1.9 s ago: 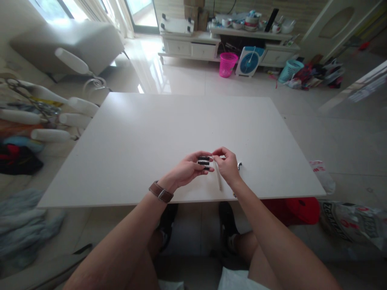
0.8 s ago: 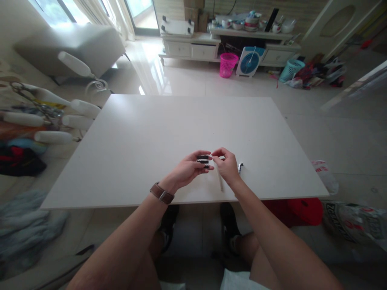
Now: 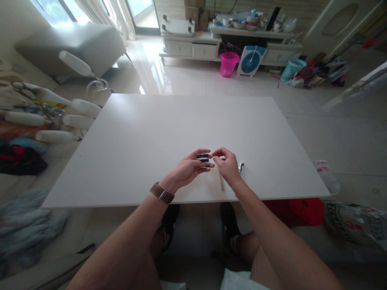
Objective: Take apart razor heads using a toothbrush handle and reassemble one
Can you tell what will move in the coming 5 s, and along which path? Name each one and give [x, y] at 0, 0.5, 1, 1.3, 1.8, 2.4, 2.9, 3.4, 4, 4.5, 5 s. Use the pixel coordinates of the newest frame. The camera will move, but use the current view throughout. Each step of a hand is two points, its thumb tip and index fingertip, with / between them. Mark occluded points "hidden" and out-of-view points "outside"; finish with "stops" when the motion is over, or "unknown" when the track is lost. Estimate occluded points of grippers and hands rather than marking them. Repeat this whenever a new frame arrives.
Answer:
set of three black razor heads: [204, 160] [203, 159] [205, 161] [204, 160] [203, 159] [198, 160] [195, 161] [193, 161] [195, 162] stops
left hand: [206, 165]/[209, 152] [207, 163]/[209, 153] [210, 166]/[212, 155] [209, 165]/[212, 154] [202, 154]/[208, 149] [197, 147]/[201, 154] [195, 151]/[199, 156] [193, 152]/[198, 157] [197, 150]/[203, 157] [199, 152]/[204, 157] [199, 152]/[204, 159]
right hand: [215, 156]/[213, 156] [214, 157]/[212, 157] [214, 157]/[213, 156] [215, 157]/[213, 156] [205, 164]/[205, 161] [200, 169]/[197, 167] [199, 170]/[193, 168] [197, 172]/[190, 170] [202, 167]/[201, 169] [204, 167]/[203, 170] [203, 169]/[202, 173]

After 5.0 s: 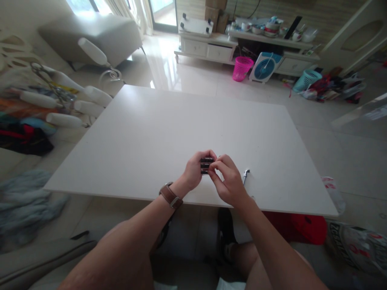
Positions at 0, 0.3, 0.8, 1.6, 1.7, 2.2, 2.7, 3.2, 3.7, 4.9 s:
left hand: [209, 154]/[213, 161] [210, 154]/[213, 162] [205, 154]/[208, 158] [203, 155]/[206, 158] [204, 154]/[207, 159] [205, 154]/[208, 159] [208, 156]/[211, 162] [205, 156]/[207, 160] [201, 156]/[205, 160] [205, 156]/[210, 163]
right hand: [211, 171]/[210, 175] [210, 171]/[210, 175] [206, 175]/[202, 173] [205, 175]/[199, 172] [204, 177]/[200, 173] [207, 175]/[204, 176] [209, 173]/[208, 178] [205, 178]/[200, 176] [203, 180]/[194, 174] [204, 178]/[204, 171]

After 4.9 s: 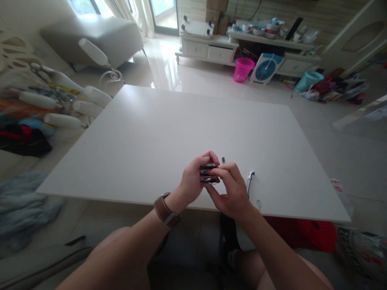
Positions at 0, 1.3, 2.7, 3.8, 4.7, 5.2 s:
left hand: [210, 157]/[216, 164] [206, 157]/[210, 165] [208, 156]/[214, 163] [215, 162]/[220, 171] stops
right hand: [209, 182]/[208, 173] [207, 188]/[199, 183] [214, 175]/[221, 159] [211, 182]/[221, 157] stops

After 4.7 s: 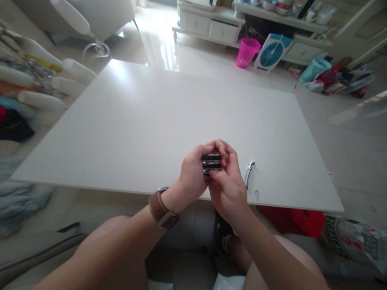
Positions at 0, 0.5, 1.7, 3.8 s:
set of three black razor heads: [212, 165] [212, 165] [211, 162] [147, 143]
left hand: [215, 146]/[220, 155] [217, 148]/[221, 158] [214, 141]/[221, 151] [149, 146]/[143, 139]
right hand: [212, 169]/[220, 144] [211, 169]/[221, 146] [212, 171]/[219, 142] [186, 210]/[178, 194]

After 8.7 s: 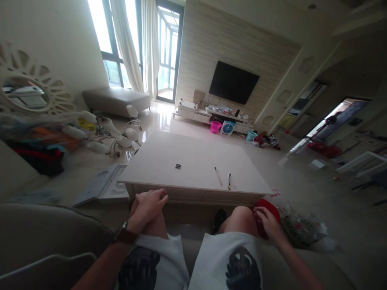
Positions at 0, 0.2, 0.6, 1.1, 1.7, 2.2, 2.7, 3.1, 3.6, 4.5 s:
set of three black razor heads: [178, 167] [178, 167] [178, 167] [172, 167] [168, 169] [164, 170] stops
silver and black razor handle: [230, 180] [230, 180] [230, 180] [228, 177] [214, 164] [188, 157] [190, 155] [198, 154] stops
left hand: [166, 195]/[165, 196] [189, 192]/[187, 195] [187, 177]/[187, 174] [180, 176]/[179, 171] [171, 176]/[169, 170] [187, 155]/[189, 157] [192, 153]/[193, 155] [197, 157]/[199, 157] [194, 157]/[196, 158] [194, 157]/[195, 160]

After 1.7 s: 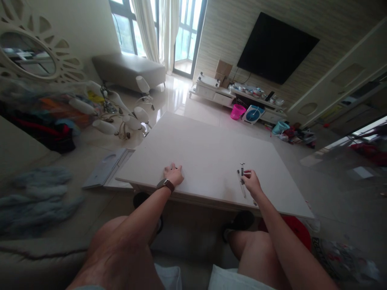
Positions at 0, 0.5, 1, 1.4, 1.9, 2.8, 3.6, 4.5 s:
silver and black razor handle: [242, 172] [211, 164] [214, 163] [229, 166] [226, 167] [227, 170] [226, 171] [227, 166]
left hand: [183, 178]/[181, 169] [209, 160]/[210, 161] [216, 158]/[217, 160] [224, 167]/[227, 168] [220, 167]/[223, 169] [221, 169]/[222, 172] [220, 170]/[222, 173] [225, 171]/[222, 172]
right hand: [241, 178]/[243, 174] [211, 164]/[210, 164] [214, 162]/[211, 164] [229, 166]/[225, 160] [225, 168]/[221, 161] [227, 173]/[222, 163] [227, 174]/[222, 164] [225, 166]/[219, 165]

